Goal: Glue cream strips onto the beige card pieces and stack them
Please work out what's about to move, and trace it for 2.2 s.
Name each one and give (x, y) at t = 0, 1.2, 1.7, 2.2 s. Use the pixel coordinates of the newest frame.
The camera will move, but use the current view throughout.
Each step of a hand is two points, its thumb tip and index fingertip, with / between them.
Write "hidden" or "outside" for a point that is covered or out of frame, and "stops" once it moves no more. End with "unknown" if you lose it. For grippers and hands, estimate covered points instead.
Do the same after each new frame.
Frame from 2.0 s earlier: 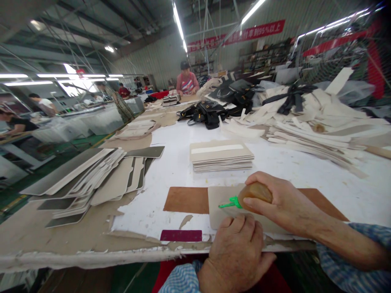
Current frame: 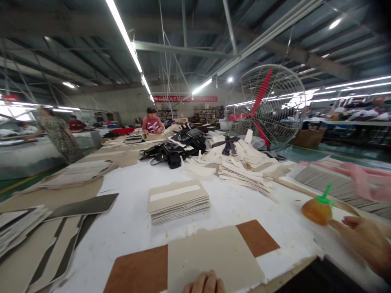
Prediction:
cream strip: hidden hidden (204, 287) (217, 268)

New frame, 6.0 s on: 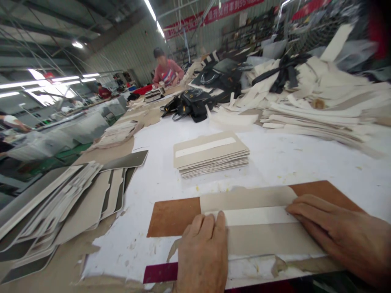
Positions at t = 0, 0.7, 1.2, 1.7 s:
beige card piece: (254, 221) (254, 221) (254, 221) (263, 224)
left hand: (219, 232)/(223, 215) (251, 268)/(218, 220) (208, 248)/(206, 230) (202, 247)/(193, 222)

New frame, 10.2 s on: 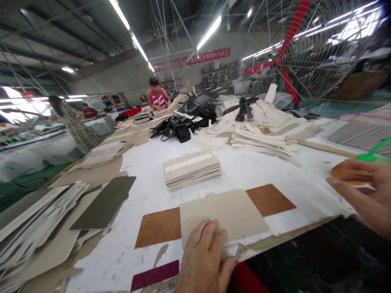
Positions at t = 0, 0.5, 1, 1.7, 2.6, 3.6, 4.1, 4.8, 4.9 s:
glue bottle with green nozzle: (353, 170) (365, 163) (354, 173) (299, 209) (267, 201) (269, 198) (262, 196) (218, 204) (217, 204)

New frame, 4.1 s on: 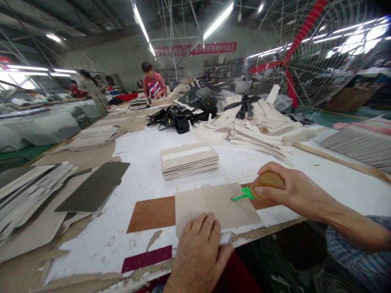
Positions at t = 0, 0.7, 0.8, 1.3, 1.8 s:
glue bottle with green nozzle: (266, 186) (224, 191) (223, 191) (213, 194) (219, 194)
left hand: (230, 243)/(220, 224) (237, 248)/(222, 236) stops
right hand: (257, 188)/(260, 183) (215, 191)/(220, 185) (214, 191)/(219, 184) (204, 197)/(208, 189) (210, 196)/(214, 189)

